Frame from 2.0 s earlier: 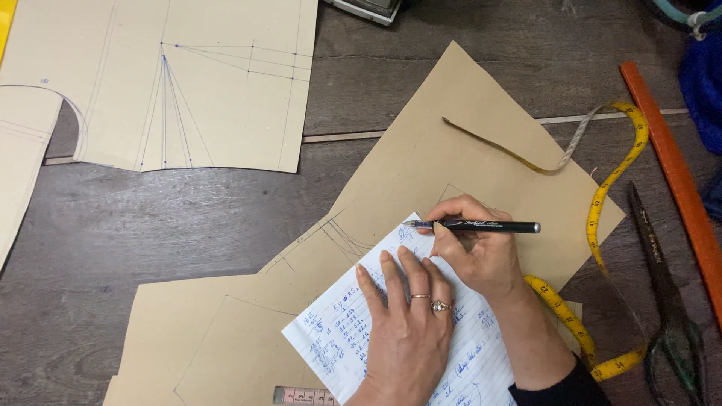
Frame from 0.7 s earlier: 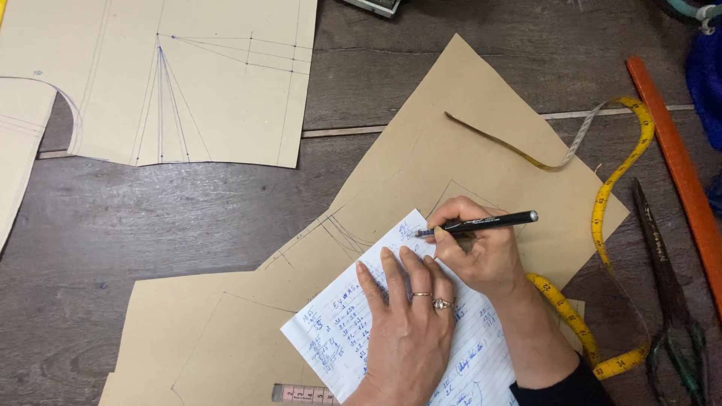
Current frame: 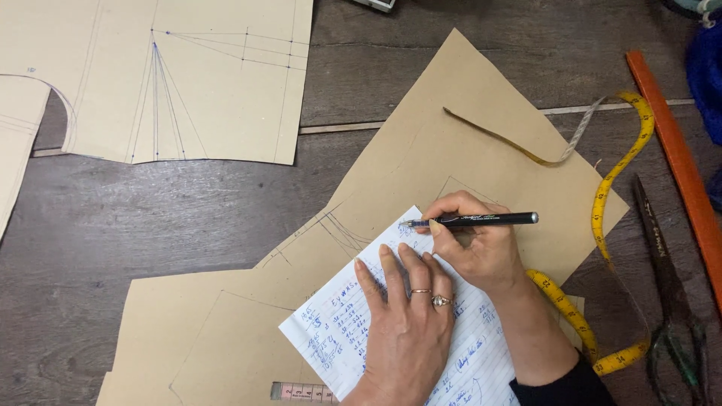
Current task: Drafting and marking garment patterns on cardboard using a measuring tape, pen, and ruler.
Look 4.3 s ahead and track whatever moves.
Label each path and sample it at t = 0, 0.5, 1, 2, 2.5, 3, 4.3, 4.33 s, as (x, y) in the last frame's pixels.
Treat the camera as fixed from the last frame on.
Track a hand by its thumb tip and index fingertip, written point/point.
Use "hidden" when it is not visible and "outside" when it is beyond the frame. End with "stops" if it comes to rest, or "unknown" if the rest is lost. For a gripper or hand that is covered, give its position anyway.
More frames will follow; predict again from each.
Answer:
white sheet of handwritten notes: (395, 327) (394, 328) (394, 329) (404, 336) (407, 315) (246, 233) (392, 210) (390, 201)
yellow measuring tape: (607, 183) (607, 183) (607, 183) (607, 183) (607, 183) (607, 183) (504, 210) (491, 217)
left hand: (435, 293)/(427, 258) (434, 295)/(426, 259) (434, 293)/(427, 258) (315, 347)/(280, 306) (403, 389)/(384, 352) (255, 346)/(250, 295) (551, 397)/(509, 302) (508, 377)/(484, 300)
right hand: (432, 221)/(427, 219) (433, 222)/(430, 220) (432, 229)/(430, 227) (439, 206)/(428, 198) (440, 206)/(428, 196) (621, 286)/(621, 249) (674, 339)/(692, 342) (654, 384)/(670, 400)

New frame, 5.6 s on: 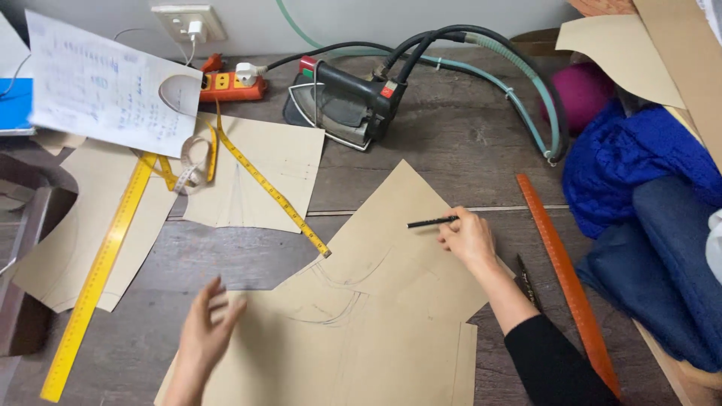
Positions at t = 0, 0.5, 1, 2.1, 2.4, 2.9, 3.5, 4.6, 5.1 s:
black pen: (434, 221) (383, 202) stops
folded rectangular cardboard pattern: (327, 355) (320, 366) (326, 382) (311, 322) (313, 323) (307, 336) (306, 332) (317, 345) (308, 360)
large green-handled scissors: (527, 284) (527, 284) (527, 284) (527, 284) (542, 341) (542, 345) (546, 341) (507, 390) (483, 382)
left hand: (239, 303)/(216, 280) outside outside (276, 375)/(278, 367) (277, 378)/(279, 367) (277, 383)/(277, 376) (274, 387)/(273, 376) (263, 405)/(270, 388) outside
right hand: (441, 225)/(441, 219) (409, 296)/(409, 288) (406, 330)/(406, 321) (525, 349)/(532, 331) (543, 377)/(559, 345) (543, 389)/(560, 351) (540, 383)/(564, 346) (514, 404)/(508, 375) (497, 396)/(489, 364)

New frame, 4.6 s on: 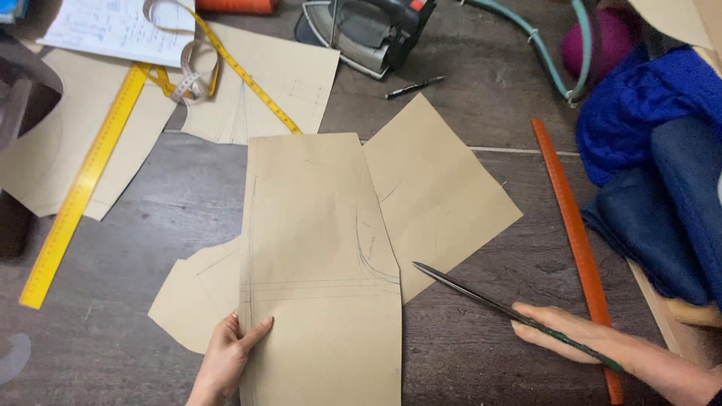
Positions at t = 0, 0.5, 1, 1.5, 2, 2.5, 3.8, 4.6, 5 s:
black pen: (414, 87) (414, 87) (414, 87) (414, 87) (414, 87) (407, 94) (321, 130) (438, 193) (425, 187)
folded rectangular cardboard pattern: (319, 276) (311, 290) (318, 287) (312, 287) (254, 251) (319, 257) (303, 251) stops
large green-handled scissors: (513, 316) (493, 308) (494, 269) (508, 244) (509, 225) stops
yellow straight ruler: (87, 178) (87, 178) (87, 178) (87, 178) (87, 178) (87, 178) (99, 254) (200, 217) (286, 246)
left hand: (269, 321)/(274, 308) (241, 339)/(233, 325) unknown
right hand: (516, 331)/(509, 310) (500, 324)/(491, 300) (491, 290)/(499, 285) (511, 277)/(519, 245) (450, 158)/(450, 149) (422, 101)/(422, 94) (327, 166)/(325, 149) (402, 222)/(420, 213) (417, 216)/(409, 210)

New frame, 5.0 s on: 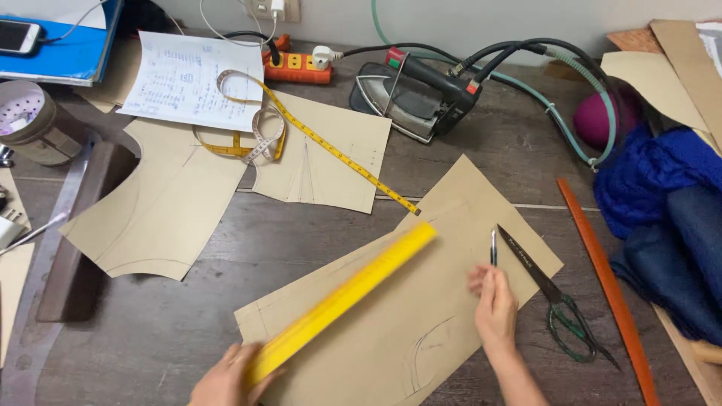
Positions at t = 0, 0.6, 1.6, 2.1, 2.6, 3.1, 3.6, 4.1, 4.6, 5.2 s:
black pen: (493, 253) (468, 219) (457, 201) stops
yellow straight ruler: (341, 302) (359, 277) (351, 269) (352, 264) (350, 264) (349, 264) (351, 266) (346, 267) (350, 264) (356, 260)
left hand: (281, 373)/(265, 349) (271, 337)/(264, 320) (244, 340)/(247, 321) (245, 337)/(240, 320) (242, 337)/(238, 319) (241, 335)/(239, 318) (249, 340)/(247, 322) (247, 338)/(247, 324) (246, 332)/(247, 321) (248, 329)/(248, 315)
right hand: (485, 278)/(474, 271) (447, 242)/(454, 218) (437, 239)/(446, 214) (441, 232)/(446, 212) stops

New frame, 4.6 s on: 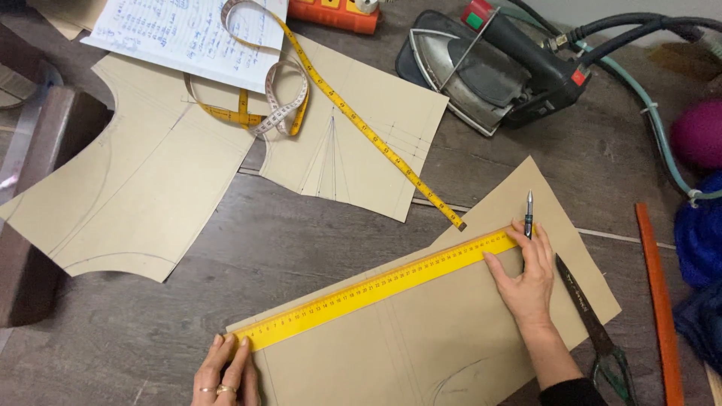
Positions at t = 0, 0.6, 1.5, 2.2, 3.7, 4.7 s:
black pen: (528, 219) (528, 218) (515, 233) (456, 323) (457, 316) (456, 316)
yellow straight ruler: (378, 288) (387, 285) (386, 312) (343, 392) (348, 389) (342, 388)
left hand: (242, 352)/(245, 341) (245, 355)/(247, 341) (250, 355)/(247, 357) outside outside outside
right hand: (489, 254)/(507, 233) (491, 251)/(508, 232) (484, 266)/(499, 252) (431, 373)/(444, 342) (439, 361)/(446, 338) (437, 360)/(444, 337)

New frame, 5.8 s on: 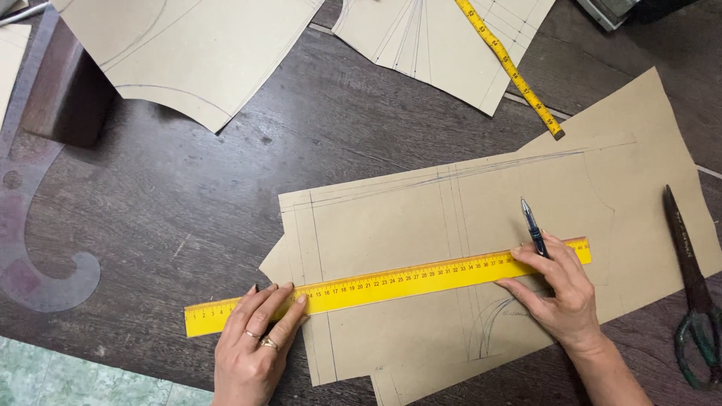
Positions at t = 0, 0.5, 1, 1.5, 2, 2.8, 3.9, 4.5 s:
black pen: (535, 231) (536, 230) (534, 232) (530, 233) (506, 264) (359, 278) (544, 267) (491, 285)
left hand: (300, 317)/(303, 298) (296, 316)/(302, 299) (293, 318)/(300, 299) (390, 367)/(375, 288) (394, 370)/(399, 279) (384, 350)/(354, 280) (340, 317)/(376, 282) (324, 324)/(310, 296)
right hand: (502, 279)/(519, 252) (503, 280)/(518, 252) (502, 279)/(517, 253) (500, 281)/(516, 254) (486, 272)/(474, 258) (343, 291)/(338, 283) (530, 280)/(513, 261) (471, 334)/(471, 291)

